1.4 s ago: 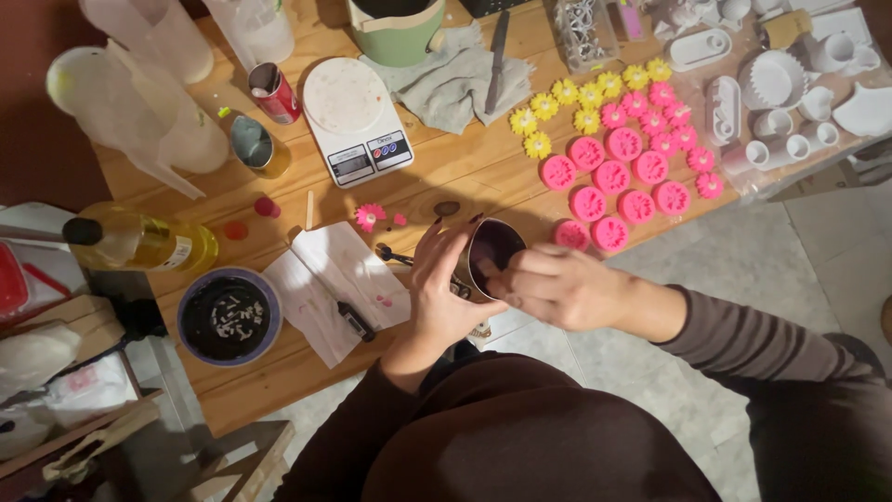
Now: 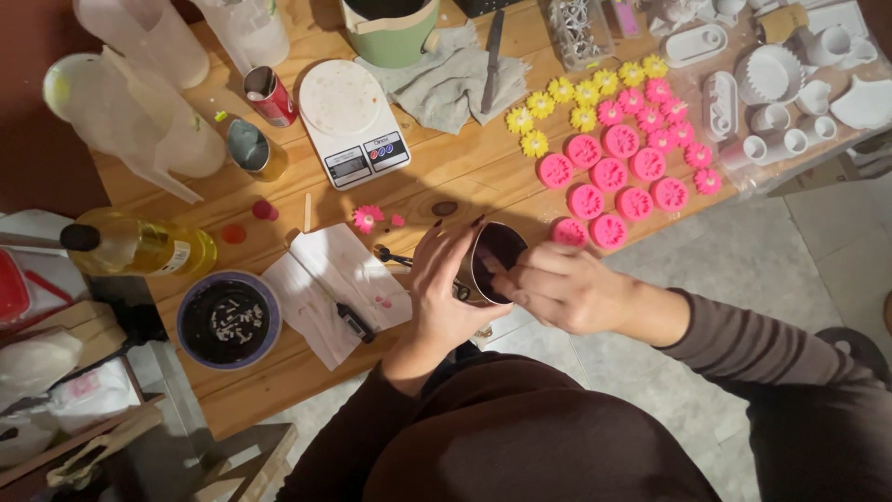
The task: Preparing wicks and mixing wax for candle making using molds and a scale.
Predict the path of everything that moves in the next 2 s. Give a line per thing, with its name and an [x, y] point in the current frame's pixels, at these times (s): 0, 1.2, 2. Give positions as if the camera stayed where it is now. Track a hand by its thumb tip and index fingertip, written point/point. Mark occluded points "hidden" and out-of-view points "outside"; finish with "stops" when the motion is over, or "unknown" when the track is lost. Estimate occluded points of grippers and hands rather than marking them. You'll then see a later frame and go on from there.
left hand: [508, 295]/[474, 227] [504, 300]/[464, 237] [493, 270]/[463, 226]

